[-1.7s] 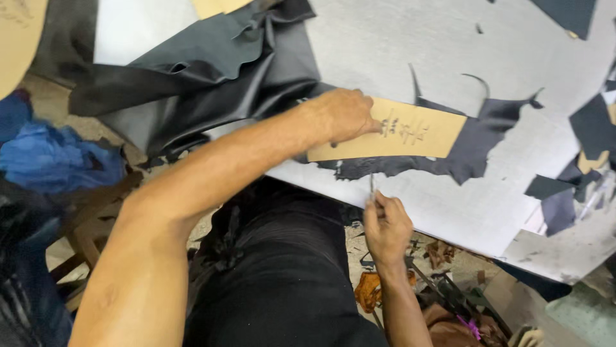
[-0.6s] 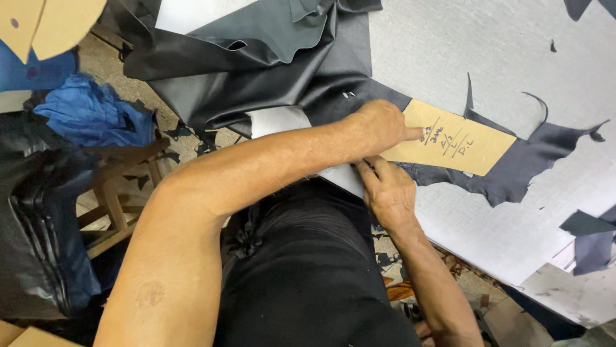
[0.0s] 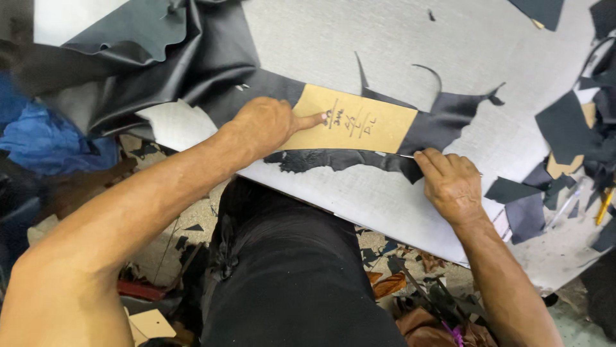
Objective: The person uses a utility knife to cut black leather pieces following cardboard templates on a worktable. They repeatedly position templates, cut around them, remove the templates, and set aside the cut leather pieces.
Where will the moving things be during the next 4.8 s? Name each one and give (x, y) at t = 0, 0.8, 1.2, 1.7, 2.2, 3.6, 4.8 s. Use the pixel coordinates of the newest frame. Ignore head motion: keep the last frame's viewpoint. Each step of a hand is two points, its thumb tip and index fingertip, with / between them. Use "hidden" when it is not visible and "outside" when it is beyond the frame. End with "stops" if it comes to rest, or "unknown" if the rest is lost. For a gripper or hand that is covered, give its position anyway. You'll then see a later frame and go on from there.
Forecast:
metal utility knife: (409, 156) (357, 173) (360, 180) (329, 143) hidden hidden hidden
large curved cardboard template with writing: (333, 121) (347, 132) (459, 78) outside (464, 8) hidden hidden
large black leather hide: (149, 63) (149, 63) (149, 63) (149, 63) (149, 63) (95, 19) (41, 7)
long black leather panel: hidden (368, 118) (495, 66) outside hidden hidden hidden
jagged black leather offcut: (445, 123) (445, 123) (445, 123) (445, 123) (445, 123) (463, 185) (326, 108)
narrow ragged leather scrap: (332, 160) (332, 160) (332, 160) (315, 163) (325, 160) (325, 160) hidden
left hand: (275, 126)/(323, 116) (327, 130)/(336, 115) (426, 64)/(443, 64) outside (435, 10)/outside (91, 22)/(90, 18) outside
right hand: (429, 168)/(415, 152) (365, 170)/(375, 157) (367, 173)/(376, 161) (310, 141)/(299, 143) (355, 93)/(345, 82) (461, 212)/(467, 213) (349, 189)/(361, 188)

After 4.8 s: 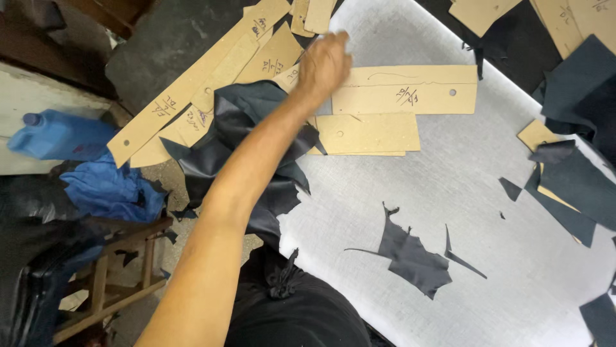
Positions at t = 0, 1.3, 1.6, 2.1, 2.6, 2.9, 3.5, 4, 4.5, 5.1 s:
metal utility knife: hidden (448, 318) (443, 296) (394, 226) (443, 289) (429, 285) (374, 252) (444, 319) (394, 297) (384, 235)
small rectangular cardboard template: (321, 14) (393, 245) (395, 248) (392, 240) (397, 250) (398, 248) (400, 258) (396, 250) (386, 200) (390, 195)
left hand: (350, 60)/(346, 41) (364, 260)/(381, 244) (378, 306)/(393, 261) (377, 303)/(389, 258) (383, 298)/(397, 262) (394, 288)/(425, 270) (395, 247)/(413, 258) (383, 243)/(413, 261) (366, 202)/(375, 185) (386, 222)/(388, 216)
right hand: (393, 318)/(402, 319) (438, 317)/(451, 307) (446, 308)/(452, 292) (401, 248)/(402, 229) (451, 305)/(451, 294) (422, 291)/(430, 286) (386, 273)/(385, 259) (449, 322)/(441, 309) (383, 302)/(392, 295) (378, 240)/(384, 238)

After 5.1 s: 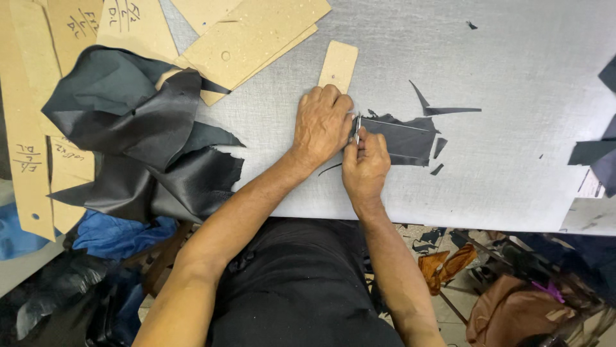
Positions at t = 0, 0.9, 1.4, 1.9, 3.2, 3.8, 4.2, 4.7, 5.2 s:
metal utility knife: (357, 130) (419, 180) (555, 155) (526, 207) (533, 142) (565, 137) (538, 140) (520, 167) (528, 149)
small rectangular cardboard template: (333, 87) (328, 102) stops
rectangular black leather strip: (397, 140) (414, 155) (533, 171) (514, 181) (493, 126) (458, 100) stops
rectangular dark leather strip: (593, 153) (593, 153) (590, 142) (539, 178) (521, 125) (524, 119) (510, 119) (513, 119) (509, 148)
left hand: (351, 116)/(348, 109) (382, 144)/(390, 121) (469, 147)/(469, 137) (489, 170)/(486, 164) (465, 128)/(456, 118) (502, 136)/(507, 123) (516, 118)/(513, 109) (515, 116)/(513, 106) (483, 149)/(477, 141)
right hand: (354, 139)/(358, 132) (410, 161)/(415, 165) (534, 159)/(549, 145) (496, 203)/(499, 201) (490, 134)/(492, 134) (538, 149)/(552, 131) (516, 141)/(523, 125) (504, 176)/(509, 160) (483, 146)/(489, 133)

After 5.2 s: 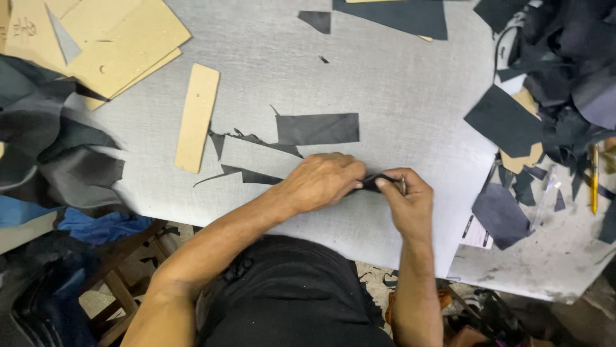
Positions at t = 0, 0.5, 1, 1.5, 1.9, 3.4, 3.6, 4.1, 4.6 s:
metal utility knife: (402, 185) (352, 123) (449, 230) (493, 240) (529, 249) stops
large black leather hide: (53, 140) (53, 140) (53, 140) (53, 140) (53, 140) (53, 140) (50, 139) (35, 145) (246, 157)
small rectangular cardboard template: (197, 118) (197, 118) (197, 118) (197, 118) (208, 105) hidden hidden hidden hidden
rectangular black leather strip: (318, 128) (311, 131) (419, 201) (502, 211) stops
rectangular dark leather strip: (371, 181) (314, 131) (419, 202) (502, 210) stops
left hand: (360, 180)/(355, 171) (288, 114)/(287, 113) (396, 187)/(398, 182) (305, 106)/(301, 90) (203, 118)/(185, 102) unknown
right hand: (377, 178)/(385, 166) (344, 131)/(360, 125) (424, 215)/(438, 215) (487, 248)/(514, 255) (444, 202)/(464, 197) (401, 166)/(411, 165) (334, 178)/(345, 179) (48, 44)/(65, 59) (444, 204)/(453, 209)

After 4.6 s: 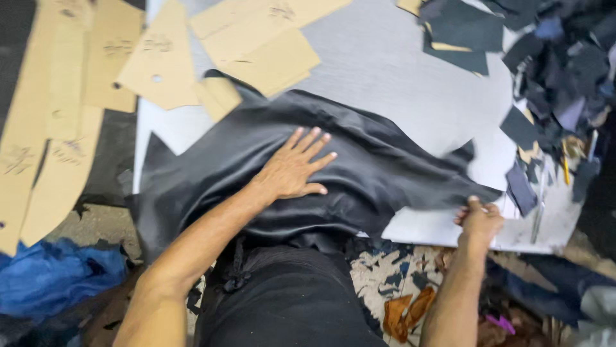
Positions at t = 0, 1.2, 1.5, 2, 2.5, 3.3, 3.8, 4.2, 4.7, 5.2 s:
large black leather hide: (303, 173) (357, 180) (367, 176) (367, 181) (365, 175) (355, 173) (358, 177) (353, 179) (339, 179) (339, 179)
left hand: (328, 189)/(335, 146) (295, 134)/(292, 129) (348, 123)/(343, 100) (366, 165)/(373, 160) (364, 132)/(352, 92) (380, 214)/(394, 179) (308, 148)/(304, 111) (305, 148)/(291, 110) (310, 146)/(296, 109) (311, 146)/(297, 108)
right hand: (478, 193)/(485, 196) (466, 179)/(483, 167) (338, 239)/(334, 203) (369, 149)/(374, 110) (377, 111)/(383, 82) (387, 114)/(401, 83) (313, 199)/(312, 161) (338, 125)/(346, 85) (359, 103)/(378, 75) (359, 100)/(377, 74)

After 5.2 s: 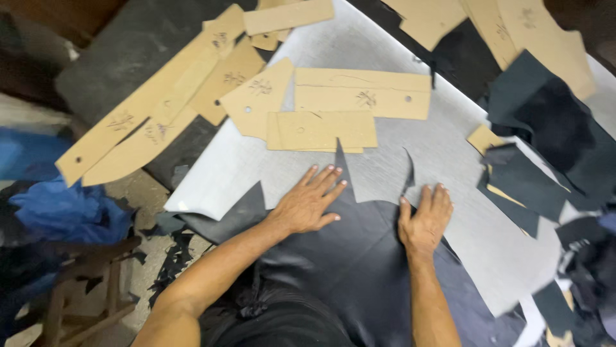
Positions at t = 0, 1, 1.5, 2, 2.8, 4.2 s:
large black leather hide: (351, 265) (379, 267) (367, 271) (330, 293) (383, 275) (395, 281)
left hand: (339, 218)/(343, 180) (249, 183)/(251, 168) (230, 198)/(218, 196) (223, 230)/(207, 228) (277, 201)/(271, 175) (342, 233)/(347, 193)
right hand: (402, 200)/(428, 185) (434, 288)/(474, 290) (433, 246)/(455, 236) (450, 333)/(452, 335) outside (401, 291)/(435, 275)

